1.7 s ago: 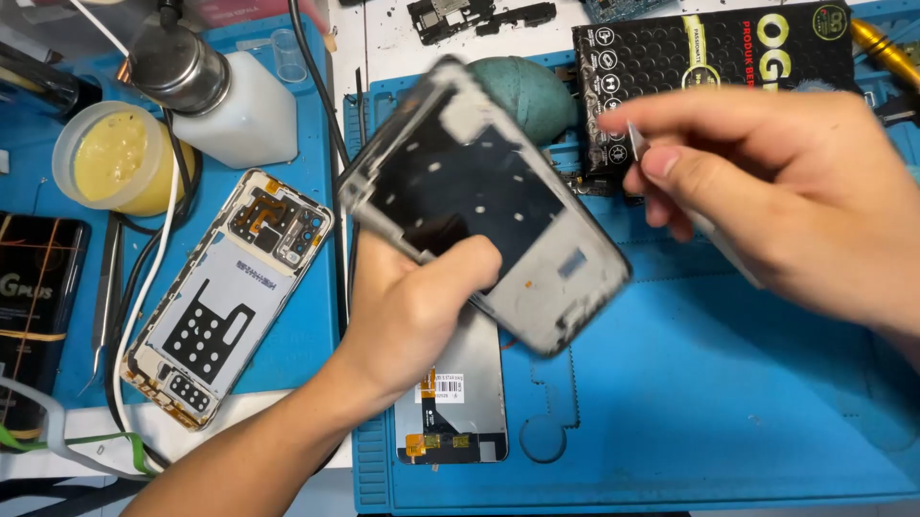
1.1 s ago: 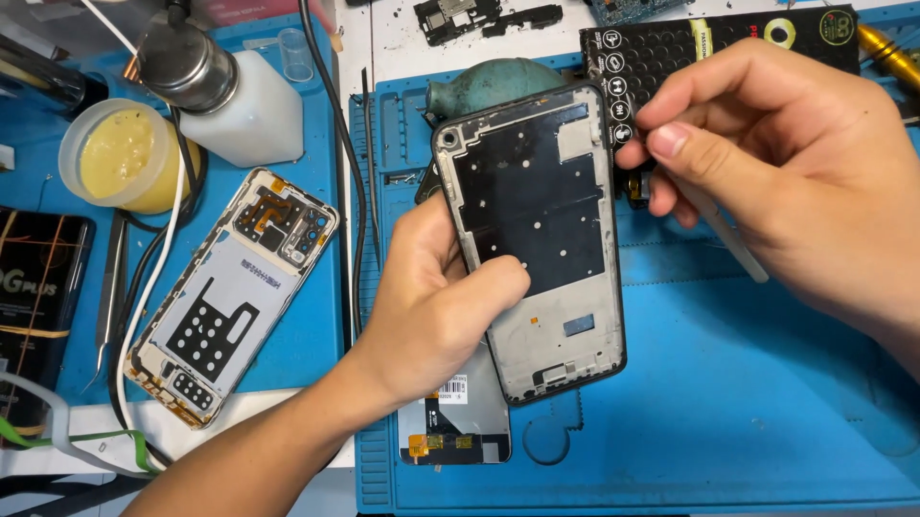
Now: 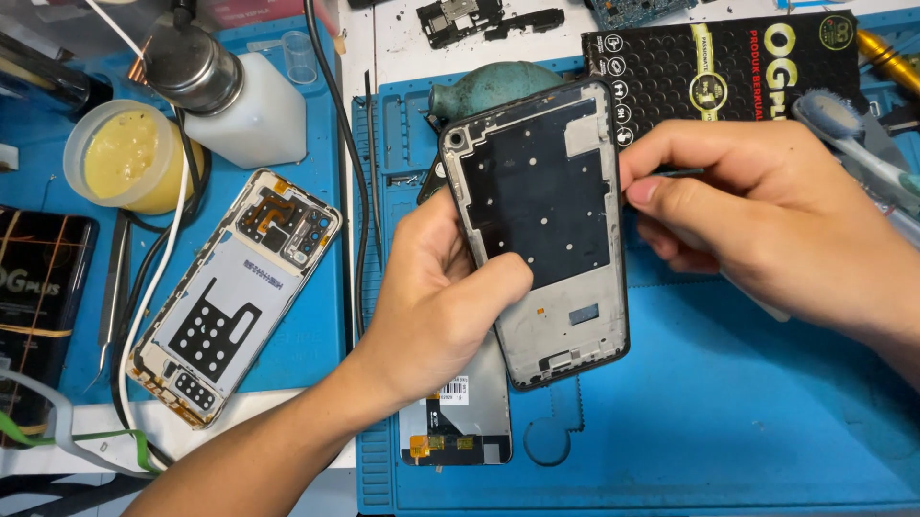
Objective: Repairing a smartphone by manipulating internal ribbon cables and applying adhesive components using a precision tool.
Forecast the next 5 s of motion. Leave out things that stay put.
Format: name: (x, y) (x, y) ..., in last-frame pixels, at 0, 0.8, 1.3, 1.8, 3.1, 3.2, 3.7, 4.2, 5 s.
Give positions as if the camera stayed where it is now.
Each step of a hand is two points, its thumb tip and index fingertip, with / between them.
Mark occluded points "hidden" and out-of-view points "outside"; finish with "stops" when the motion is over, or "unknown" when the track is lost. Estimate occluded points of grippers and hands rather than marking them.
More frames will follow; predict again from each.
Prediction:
smartphone mid-frame with orange ribbon cable: (540, 236) (541, 231) (541, 232) (541, 232) (548, 207) (548, 207) (547, 207) (549, 208) (452, 251)
white-handled precision knife: (707, 241) (689, 229) (689, 229) (687, 229) (645, 244) (647, 245) (651, 248) (650, 238) (640, 295)
left hand: (535, 253)/(553, 208) (530, 249)/(541, 194) (525, 256)/(537, 197) (523, 257)/(539, 192) (556, 267)/(529, 182) (555, 269)/(532, 179) (559, 264)/(529, 183) (561, 262)/(532, 178) (447, 206)/(496, 214)
right hand: (636, 188)/(618, 213) (610, 219)/(615, 222) (606, 218)/(614, 227) (607, 217)/(614, 230) (574, 283)/(584, 216) (573, 284)/(582, 217) (585, 281)/(597, 229) (595, 270)/(566, 209) (572, 368)/(550, 297)

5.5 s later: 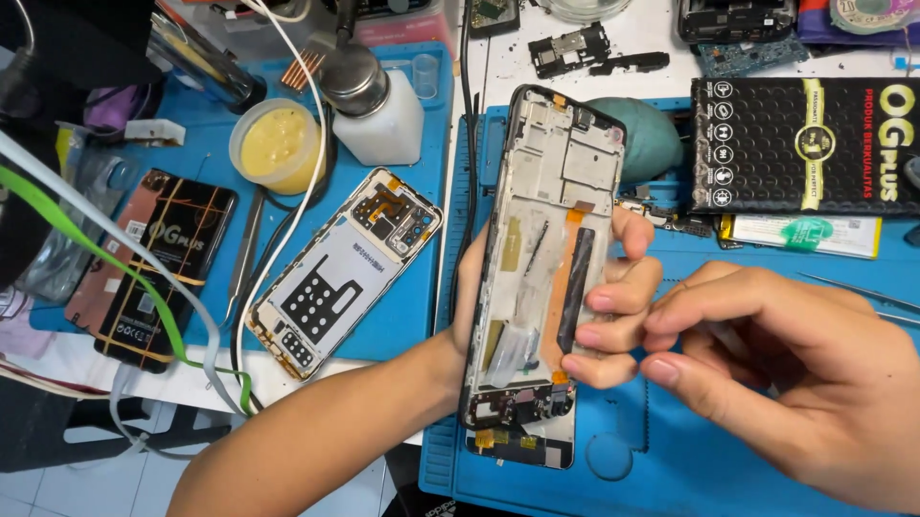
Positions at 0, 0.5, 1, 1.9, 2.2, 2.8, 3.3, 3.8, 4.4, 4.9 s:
smartphone mid-frame with orange ribbon cable: (543, 258) (543, 260) (542, 260) (540, 262) (550, 271) (551, 274) (550, 270) (551, 281) (596, 282) (599, 245)
white-handled precision knife: hidden hidden hidden (707, 330) (697, 335) (693, 343) (689, 349) (724, 343) hidden hidden
left hand: (537, 196)/(632, 252) (542, 200)/(638, 258) (530, 196)/(637, 260) (552, 214)/(644, 258) (552, 215)/(647, 266) (551, 218)/(652, 278) (541, 213)/(658, 274) (518, 211)/(639, 252) (607, 322)/(635, 228) (554, 245)/(667, 225)
right hand: (656, 366)/(651, 333) (662, 359)/(643, 358) (658, 358)/(640, 361) (629, 393)/(597, 354) (603, 451)/(568, 346) (592, 465)/(550, 395) (591, 444)/(563, 375) (627, 440)/(607, 385) (645, 400)/(629, 390) (648, 339)/(652, 337)

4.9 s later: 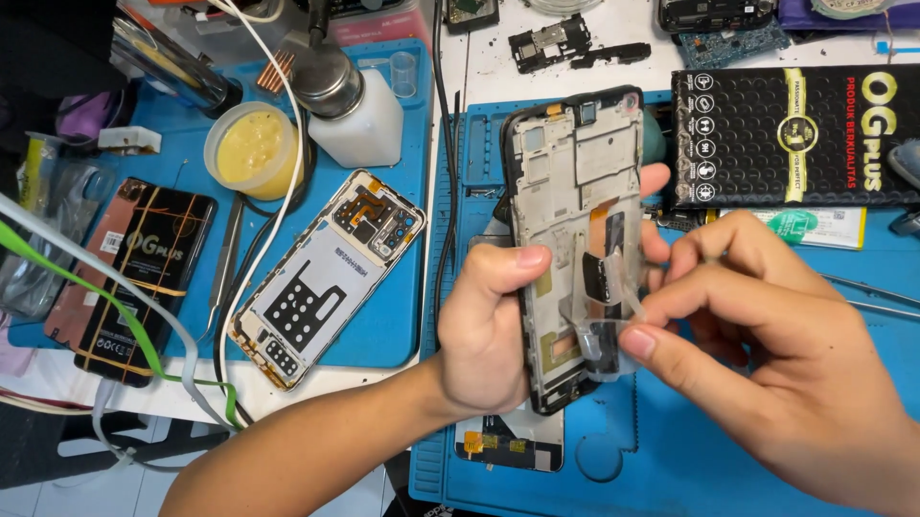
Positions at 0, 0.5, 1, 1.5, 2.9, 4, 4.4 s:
smartphone mid-frame with orange ribbon cable: (578, 247) (569, 209) (576, 187) (572, 175) (571, 192) (579, 195) (588, 194)
white-handled precision knife: hidden hidden (771, 265) (780, 234) (769, 247) (772, 247) (775, 232)
left hand: (532, 248)/(647, 225) (598, 261)/(647, 179) (606, 243)/(614, 171) (615, 246)/(631, 194) (617, 257)/(628, 208) (626, 260)/(636, 206) (628, 256)/(640, 205)
right hand: (632, 340)/(635, 338) (656, 293)/(656, 278) (676, 267)/(681, 264) (670, 265)/(672, 255) (683, 254)/(693, 257) (710, 243)/(708, 232) (715, 230)/(715, 227)

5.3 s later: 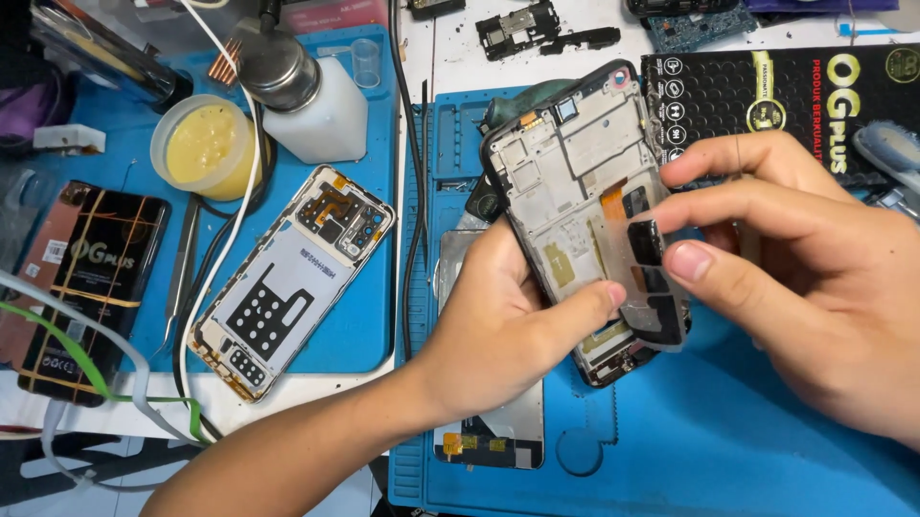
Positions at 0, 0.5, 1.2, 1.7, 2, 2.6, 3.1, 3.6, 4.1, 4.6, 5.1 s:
smartphone mid-frame with orange ribbon cable: (582, 223) (593, 227) (583, 228) (585, 235) (585, 236) (584, 236) (586, 235) (585, 235) (586, 232) (596, 219) (603, 215)
white-handled precision knife: (750, 247) (743, 256) (758, 251) (756, 248) (755, 246) (751, 246) (750, 248) (751, 248) (752, 249) (765, 229) (757, 227)
left hand: (621, 284)/(626, 207) (624, 287)/(628, 221) (620, 285)/(616, 213) (618, 291)/(617, 208) (619, 290)/(616, 208) (619, 293)/(616, 215) (618, 290)/(616, 216) (618, 288)/(615, 213) (621, 288)/(620, 202) (616, 277)/(614, 206) (606, 259)/(617, 199)
right hand: (682, 256)/(650, 223) (660, 283)/(662, 251) (674, 255)/(697, 220) (688, 256)/(698, 196) (692, 254)/(696, 192) (686, 246)/(692, 193) (691, 248)/(688, 191) (692, 249)/(686, 192) (670, 268)/(680, 201) (674, 237)/(683, 181) (681, 236)/(684, 184)

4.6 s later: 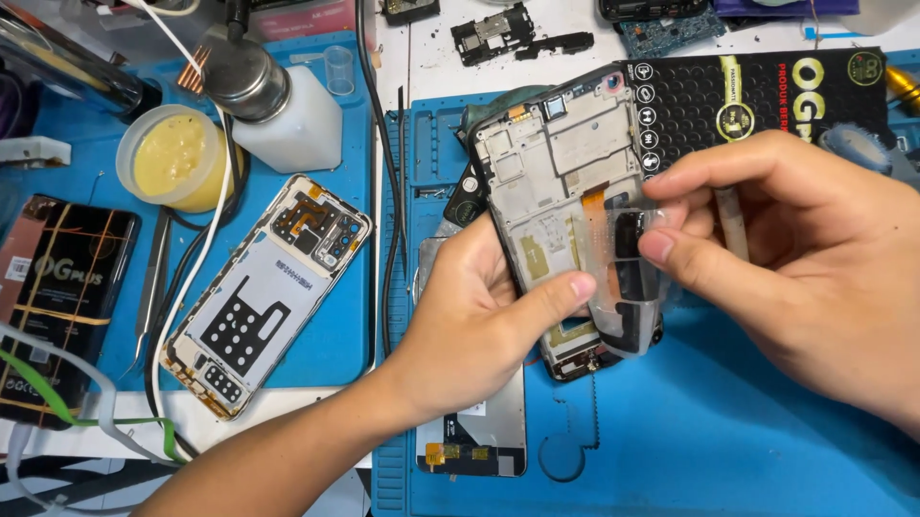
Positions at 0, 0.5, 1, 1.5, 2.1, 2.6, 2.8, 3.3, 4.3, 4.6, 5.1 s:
smartphone mid-frame with orange ribbon cable: (569, 225) (575, 221) (575, 222) (566, 224) (573, 237) (571, 231) (571, 229) (555, 232) (550, 224) (550, 228) (558, 225)
white-handled precision knife: (733, 233) (726, 231) (714, 237) (720, 230) (686, 269) (664, 275) (672, 264) (753, 204) (811, 177) (749, 322) (691, 347)
left hand: (590, 284)/(587, 212) (579, 265)/(590, 205) (578, 269)/(586, 207) (575, 272)/(578, 205) (579, 273)/(592, 211) (571, 276)/(586, 213) (564, 274)/(585, 206) (543, 261)/(579, 206) (492, 222)/(552, 197) (506, 197)/(583, 234) (536, 249)/(570, 198)
right hand: (647, 241)/(653, 186) (653, 240)/(654, 189) (668, 235)/(669, 188) (654, 236)/(676, 159) (631, 293)/(644, 150) (634, 280)/(650, 162) (638, 276)/(694, 135) (729, 190)/(773, 54) (751, 200)/(710, 164) (637, 270)/(597, 261) (608, 299)/(611, 271)

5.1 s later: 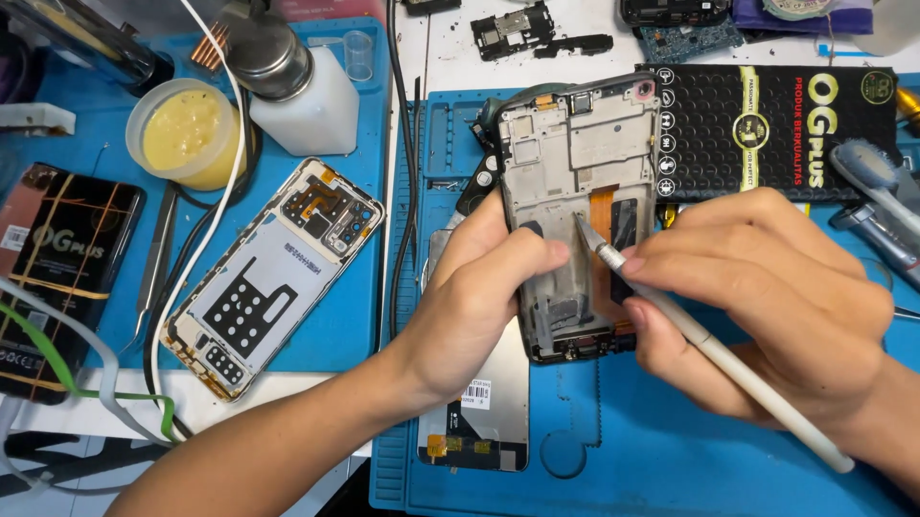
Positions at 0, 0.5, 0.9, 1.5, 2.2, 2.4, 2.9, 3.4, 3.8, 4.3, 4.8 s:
smartphone mid-frame with orange ribbon cable: (579, 220) (574, 219) (571, 221) (570, 225) (568, 225) (570, 224) (574, 224) (567, 223) (566, 223) (556, 212) (555, 211)
white-handled precision knife: (712, 345) (681, 347) (671, 350) (667, 361) (672, 380) (681, 385) (791, 275) (782, 242) (794, 233) (744, 256) (748, 251)
left hand: (558, 242)/(591, 194) (546, 227)/(577, 190) (548, 231)/(576, 189) (550, 230)/(575, 187) (545, 230)/(574, 182) (548, 230)/(574, 184) (568, 236)/(589, 197) (569, 234)/(596, 187) (607, 296)/(582, 184) (593, 280)/(565, 181) (592, 280)/(566, 178)
right hand: (629, 294)/(633, 267) (609, 297)/(612, 271) (608, 296)/(609, 276) (606, 302)/(605, 288) (611, 316)/(605, 305) (615, 319)/(613, 309) (834, 246)/(772, 239) (640, 261)/(701, 200) (649, 244)/(699, 205) (604, 324)/(653, 223) (605, 311)/(653, 227)

